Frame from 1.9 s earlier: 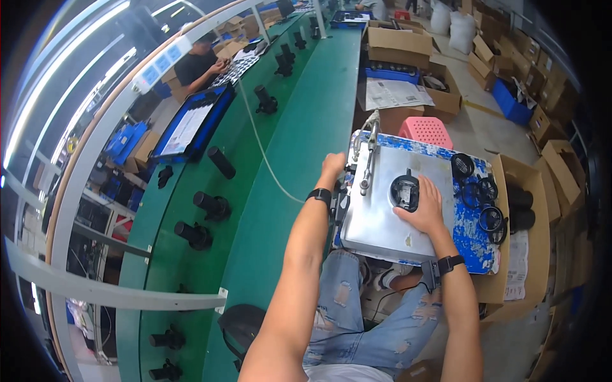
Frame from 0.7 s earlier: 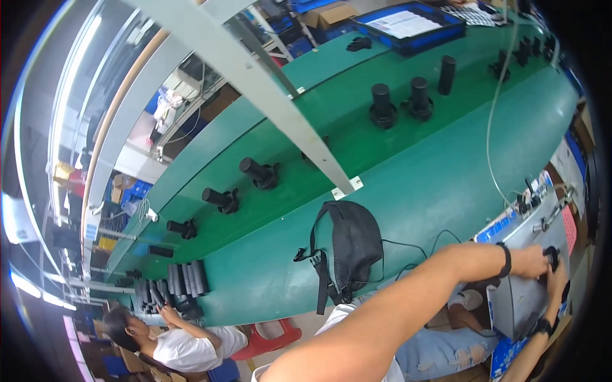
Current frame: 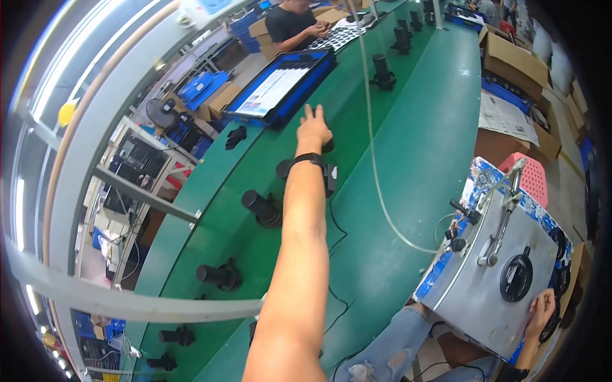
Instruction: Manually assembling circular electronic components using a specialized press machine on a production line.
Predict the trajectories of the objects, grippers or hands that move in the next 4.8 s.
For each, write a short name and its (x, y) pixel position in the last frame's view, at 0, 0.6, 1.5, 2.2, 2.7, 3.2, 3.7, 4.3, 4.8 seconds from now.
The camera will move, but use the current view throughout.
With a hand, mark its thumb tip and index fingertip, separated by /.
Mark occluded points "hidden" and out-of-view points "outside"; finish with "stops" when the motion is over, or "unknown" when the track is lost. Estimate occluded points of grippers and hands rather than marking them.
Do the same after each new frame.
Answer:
black cylindrical housing: (325, 142) (321, 145) hidden (557, 318) (541, 295) (532, 287) (533, 282) stops
left hand: (324, 133)/(317, 106) (324, 148)/(311, 129) (491, 358)/(502, 333) (429, 328)/(433, 324) (428, 326)/(431, 325) stops
right hand: (544, 295)/(540, 300) (533, 286)/(532, 289) (535, 360)/(542, 318) (554, 277)/(566, 261) (538, 259)/(549, 243) (527, 254)/(537, 246) (532, 249)/(536, 247) (525, 259)/(531, 249) (524, 264)/(531, 249)

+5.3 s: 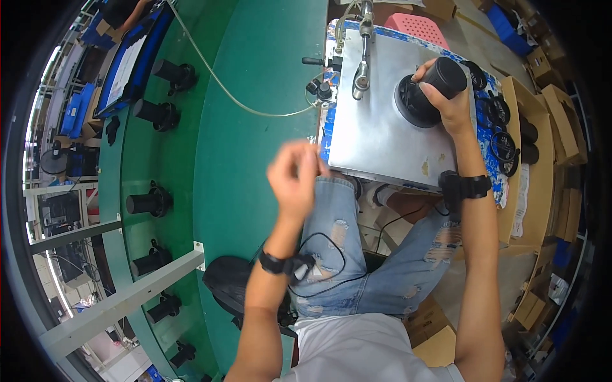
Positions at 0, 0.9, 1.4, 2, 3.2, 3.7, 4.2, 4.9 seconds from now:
black round base with grille: (416, 101) (472, 59) (271, 148) (179, 212) hidden hidden hidden hidden
black cylindrical housing: (438, 84) (525, 72) (218, 175) (158, 217) hidden hidden hidden hidden
large open cardboard box lined with newspaper: (527, 162) (527, 162) (527, 162) (527, 162) (519, 195) (517, 201) (519, 192) (514, 171)
left hand: (310, 152)/(317, 149) (273, 40)/(274, 34) (244, 188)/(203, 164) (156, 201)/(134, 206) (287, 208)/(275, 170) (292, 190)/(281, 154) (385, 231)/(392, 219) (469, 193)/(475, 174)
right hand: (424, 89)/(425, 73) (566, 101)/(542, 52) (366, 238)/(359, 173) (461, 231)/(465, 220) (497, 217)/(501, 219) (497, 212)/(500, 213) (494, 219)/(498, 219) (511, 160)/(529, 152)

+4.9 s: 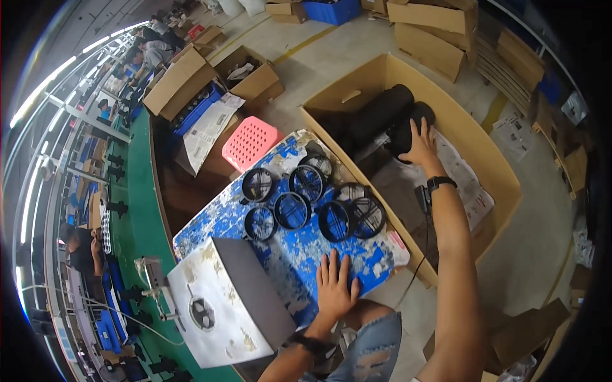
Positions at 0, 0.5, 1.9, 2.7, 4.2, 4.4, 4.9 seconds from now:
stack of black plastic rings: (411, 128) (396, 134) (283, 271) (278, 265) stops
stack of black plastic rings: hidden (415, 115) (415, 115) (415, 115) (331, 110) (317, 113) (330, 116)
left hand: (356, 280)/(346, 257) (353, 283)/(342, 260) (366, 279)/(354, 258) (362, 282)/(349, 256) (363, 294)/(352, 270) stops
right hand: (402, 157)/(411, 118) (396, 158)/(394, 129) (294, 277)/(277, 255) (359, 240)/(358, 231) (344, 120)/(338, 118) (327, 121)/(321, 119) (326, 129)/(326, 132)

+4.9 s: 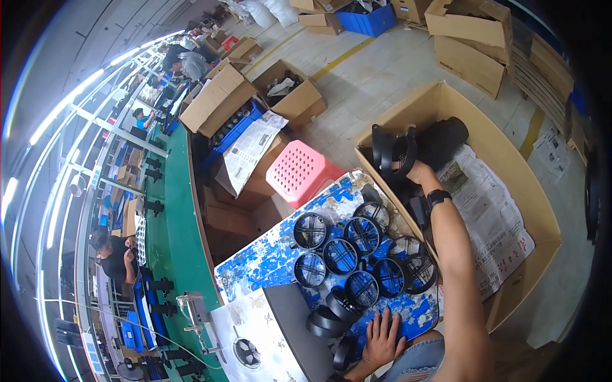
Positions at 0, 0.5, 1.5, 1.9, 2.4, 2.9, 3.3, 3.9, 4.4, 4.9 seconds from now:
stack of black plastic rings: (394, 151) (404, 183) (392, 289) (376, 297) stops
stack of black plastic rings: hidden hidden hidden hidden (407, 173) (407, 173) (407, 173) (405, 170) (414, 169) (418, 165)
left hand: (406, 338)/(399, 316) (409, 335)/(401, 313) (412, 329)/(404, 309) (403, 337)/(403, 322) (394, 349)/(402, 336) (397, 355)/(408, 338) (397, 356)/(408, 339) (398, 356)/(407, 340) (402, 357)/(411, 339) (403, 358)/(412, 336)
right hand: (390, 167)/(390, 168) (401, 196)/(396, 181) (395, 290)/(397, 266) (406, 305)/(413, 293) (442, 220)/(439, 208) (439, 206)/(440, 199) (411, 183)/(407, 175) (411, 183)/(401, 169) (416, 184)/(410, 166) (408, 177)/(421, 159)

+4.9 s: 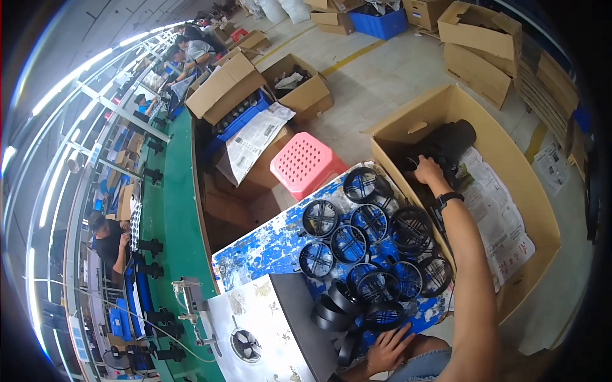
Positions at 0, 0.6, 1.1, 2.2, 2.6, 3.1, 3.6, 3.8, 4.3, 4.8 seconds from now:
stack of black plastic rings: (422, 164) (440, 173) (408, 235) (360, 276) (348, 277) stops
black plastic ring with grille: hidden hidden (471, 199) (471, 199) (471, 199) (471, 199) (469, 192) (451, 163) (428, 166) hidden
left hand: (404, 355)/(414, 332) (407, 351)/(417, 333) (410, 347)/(419, 326) (416, 342)/(421, 323) (413, 342)/(420, 321) (401, 351)/(411, 327) (404, 353)/(413, 335) stops
right hand: (411, 175)/(424, 159) (445, 174)/(447, 170) (435, 228)/(427, 208) (384, 269)/(380, 243) (434, 242)/(437, 227) (482, 210)/(482, 208) (478, 194)/(482, 185) (457, 164)/(457, 162) (440, 160)/(452, 134) (434, 169)/(434, 150)

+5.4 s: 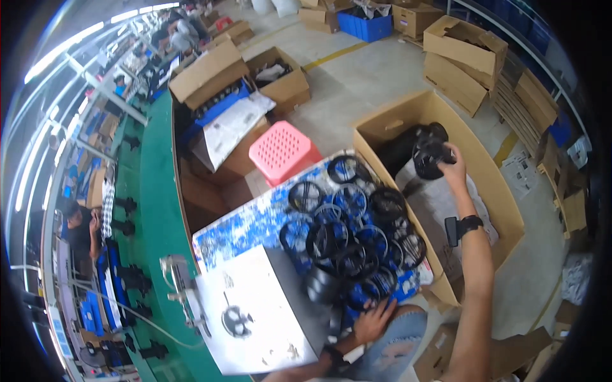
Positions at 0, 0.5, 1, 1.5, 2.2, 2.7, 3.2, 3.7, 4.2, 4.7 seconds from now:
stack of black plastic rings: (431, 157) (360, 240) (392, 265) (414, 208) (367, 204) (357, 224) (353, 249) (333, 255) stops
black plastic ring with grille: hidden (345, 337) (345, 337) (345, 337) (345, 337) (345, 337) (345, 337) (345, 337) (358, 318) (365, 312)
left hand: (386, 322)/(392, 300) (392, 313)/(397, 292) (377, 331)/(382, 323) (338, 348)/(344, 342) (336, 348)/(341, 342) (340, 346)/(343, 337) (365, 327)/(367, 313) (364, 323)/(369, 317) (370, 298)/(381, 299) (363, 309)/(362, 306)
right hand: (435, 162)/(440, 144) (376, 243)/(369, 217) (404, 263)/(396, 236) (421, 209)/(417, 198) (380, 201)/(382, 185) (378, 224)/(376, 193) (379, 253)/(373, 229) (387, 284)/(388, 269) (382, 292)/(386, 279) (392, 274)/(394, 260)

